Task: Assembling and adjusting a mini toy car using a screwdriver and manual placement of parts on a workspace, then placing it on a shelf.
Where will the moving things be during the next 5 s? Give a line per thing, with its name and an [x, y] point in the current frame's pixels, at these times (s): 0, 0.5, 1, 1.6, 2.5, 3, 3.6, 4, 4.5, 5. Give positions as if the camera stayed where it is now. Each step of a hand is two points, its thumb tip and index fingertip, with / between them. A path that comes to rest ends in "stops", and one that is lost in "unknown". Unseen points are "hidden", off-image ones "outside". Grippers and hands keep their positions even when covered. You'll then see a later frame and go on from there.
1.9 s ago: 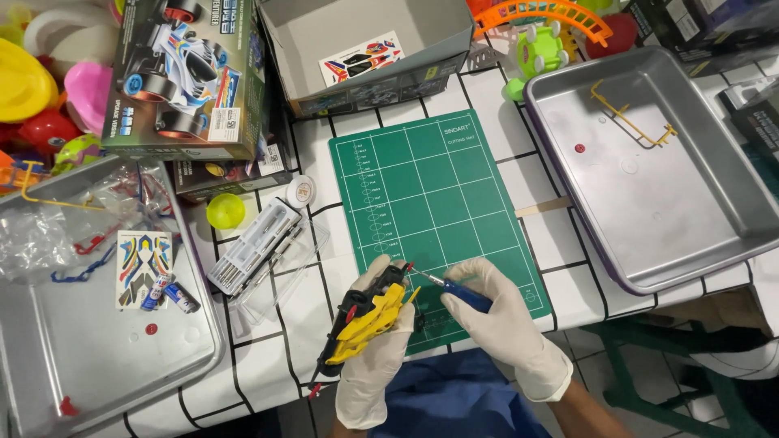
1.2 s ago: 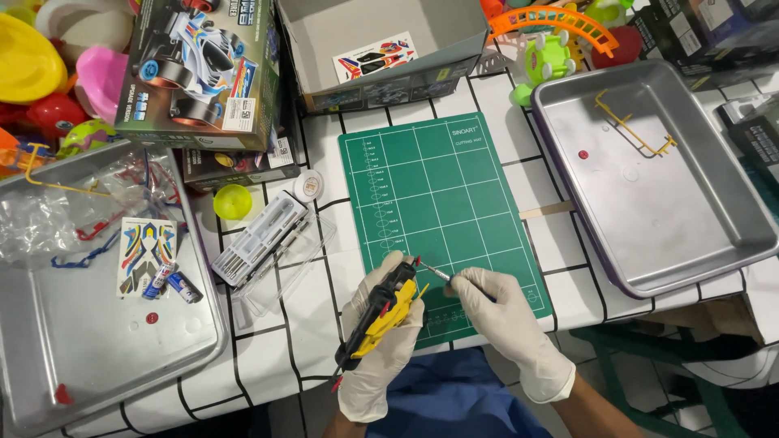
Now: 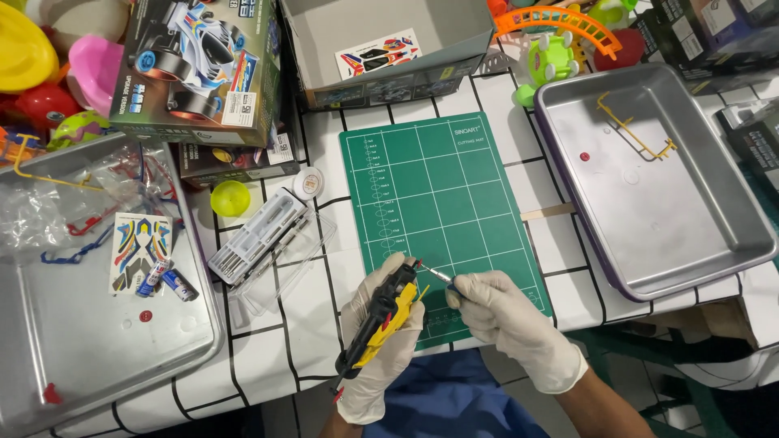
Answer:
left hand: [421, 307]/[397, 258] [402, 299]/[392, 260] [414, 304]/[400, 259] [416, 304]/[396, 257] [422, 305]/[401, 257] [420, 304]/[399, 255] [422, 305]/[400, 257] [419, 304]/[397, 258] [420, 301]/[402, 255] [391, 290]/[392, 254]
right hand: [459, 278]/[457, 308] [449, 296]/[452, 279] [454, 288]/[446, 297] [448, 292]/[448, 276] [455, 283]/[446, 291] [452, 287]/[450, 276] [459, 278]/[445, 294] [446, 286]/[449, 268] [454, 272]/[444, 292] [443, 282]/[448, 267]

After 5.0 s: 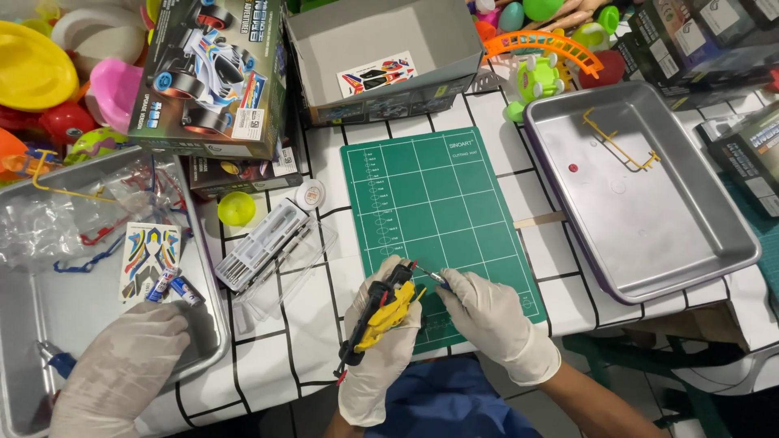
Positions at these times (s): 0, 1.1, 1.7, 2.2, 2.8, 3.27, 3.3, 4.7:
yellow and black toy car: [381, 314] [383, 312] [386, 312] [384, 311] [382, 310] [339, 270] [340, 271] [357, 267]
blue-handled screwdriver: [447, 286] [446, 285] [450, 281] [449, 287] [452, 281] [468, 247] [469, 247] [481, 246]
left hand: [390, 295]/[390, 261] [410, 302]/[392, 260] [419, 304]/[402, 259] [388, 284]/[393, 257] [392, 282]/[397, 256] [358, 271]/[370, 240] [358, 270]/[371, 240] [360, 264]/[385, 250]
right hand: [440, 288]/[445, 272] [442, 288]/[444, 271] [449, 273]/[442, 297] [444, 289]/[445, 270] [454, 267]/[447, 293] [462, 252]/[463, 230] [463, 252]/[464, 231] [424, 318]/[433, 315]

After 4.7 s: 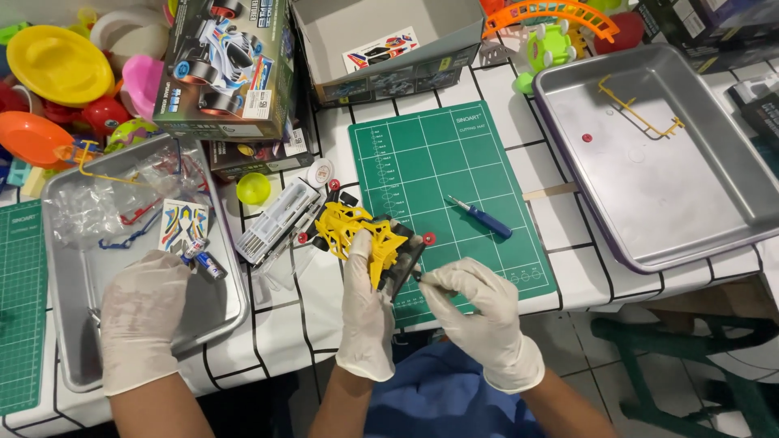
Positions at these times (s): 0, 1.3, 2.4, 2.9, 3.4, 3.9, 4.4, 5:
yellow and black toy car: [362, 238] [376, 275] [362, 254] [364, 254] [351, 249] [372, 245] [371, 247] [369, 253]
small red roller: [587, 137] [587, 137] [593, 140] [530, 195] [447, 268] [441, 254] stops
left hand: [364, 234]/[389, 222] [407, 277]/[390, 245] [356, 251]/[367, 223] [375, 248]/[365, 231] [361, 243]/[354, 217] [389, 240]/[375, 206] [388, 242]/[371, 211] [383, 247]/[369, 217]
right hand: [424, 283]/[431, 279] [445, 293]/[448, 315] [593, 149]/[575, 137] [606, 140]/[607, 129] [452, 268]/[454, 256] [446, 256]/[448, 247] [445, 252]/[448, 246] [440, 260]/[440, 256]

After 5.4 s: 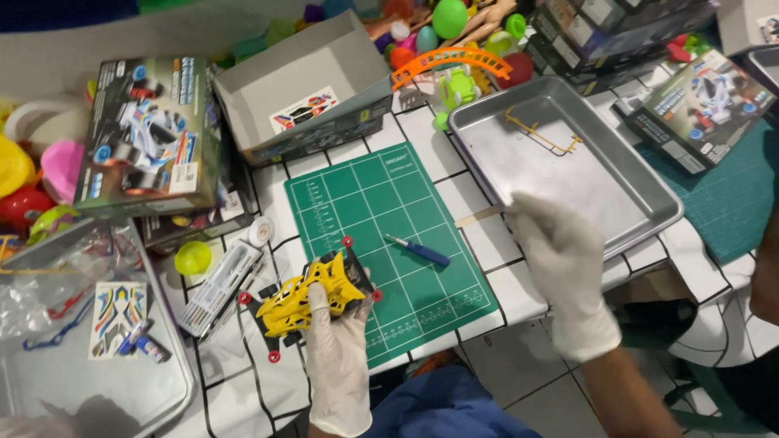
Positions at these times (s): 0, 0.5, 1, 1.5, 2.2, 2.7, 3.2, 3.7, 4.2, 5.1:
yellow and black toy car: [312, 299] [311, 298] [315, 295] [322, 301] [317, 300] [325, 301] [328, 300] [334, 308] [332, 315] [334, 322]
small red roller: [377, 296] [375, 302] [378, 298] [388, 302] [385, 292] [393, 292] hidden hidden hidden hidden
left hand: [314, 293]/[315, 268] [316, 286]/[319, 269] [319, 283]/[321, 264] [330, 291]/[326, 266] [332, 279]/[320, 265] [351, 273]/[331, 268] [354, 272]/[334, 267] [359, 297]/[330, 269] [357, 301]/[329, 272] [360, 306]/[328, 277]
right hand: [516, 217]/[514, 197] [492, 148]/[478, 129] [507, 177]/[488, 171] [497, 224]/[493, 184] [398, 297]/[407, 256] [402, 296]/[414, 256] [402, 296]/[414, 259] [405, 297]/[413, 268] [399, 300]/[412, 270] [398, 299]/[407, 279]

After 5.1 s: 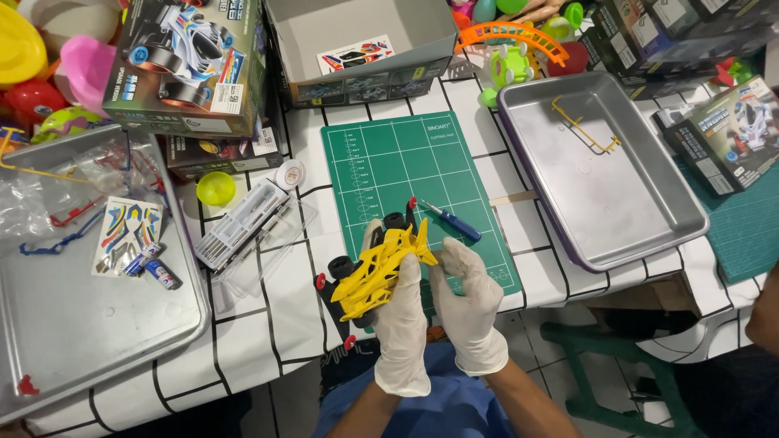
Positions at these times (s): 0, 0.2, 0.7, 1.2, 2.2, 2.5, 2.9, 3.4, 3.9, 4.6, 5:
yellow and black toy car: [377, 273] [382, 278] [376, 270] [368, 267] [336, 255] [338, 257] [346, 265] [347, 264] [343, 270] stops
blue-handled screwdriver: [453, 221] [453, 221] [453, 221] [453, 221] [460, 226] [459, 244] [435, 286] stops
left hand: [410, 260]/[373, 228] [415, 263]/[377, 229] [406, 255]/[367, 223] [398, 254]/[363, 223] [371, 246]/[348, 222] [379, 247]/[367, 220] [387, 253]/[377, 223] [387, 256]/[371, 221] [389, 259]/[373, 228] [389, 262]/[367, 226] [383, 257]/[368, 229]
right hand: [433, 263]/[450, 243] [427, 258]/[445, 239] [426, 247]/[435, 234] [427, 256]/[436, 233] [461, 234]/[463, 221] [465, 257]/[457, 241] [430, 287]/[431, 275] [428, 286]/[432, 274] [428, 285]/[430, 276] [425, 284]/[432, 262] [425, 280]/[428, 272]

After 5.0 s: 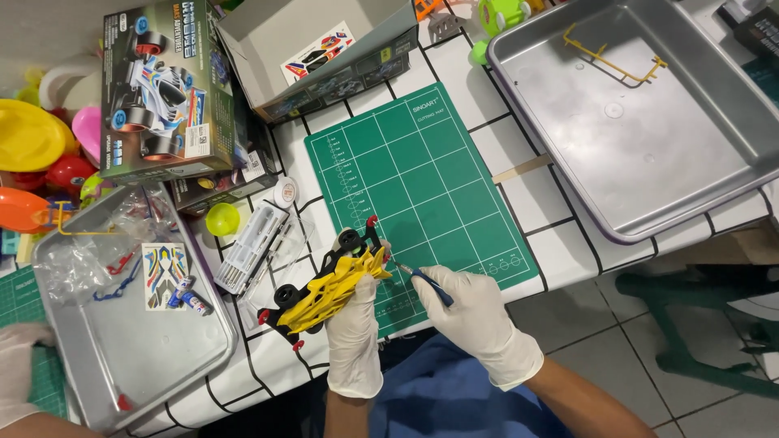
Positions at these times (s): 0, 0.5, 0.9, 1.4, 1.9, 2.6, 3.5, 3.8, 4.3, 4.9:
blue-handled screwdriver: [430, 285] [426, 285] [431, 278] [426, 279] [426, 273] [417, 281] [415, 277] [424, 272] [418, 278] [411, 273]
left hand: [365, 270]/[352, 239] [367, 271]/[357, 240] [364, 272]/[354, 242] [327, 277]/[336, 243] [363, 273]/[351, 244] [361, 273]/[343, 248] [363, 274]/[342, 254] [367, 272]/[343, 247] [369, 276]/[339, 249] [379, 266]/[348, 252]
right hand: [418, 283]/[422, 273] [415, 283]/[422, 272] [418, 274]/[419, 278] [412, 282]/[413, 266] [414, 273]/[424, 281] [408, 282]/[417, 272] [407, 280]/[416, 272] [407, 270]/[408, 280] [410, 279]/[418, 273] [403, 264]/[417, 295]

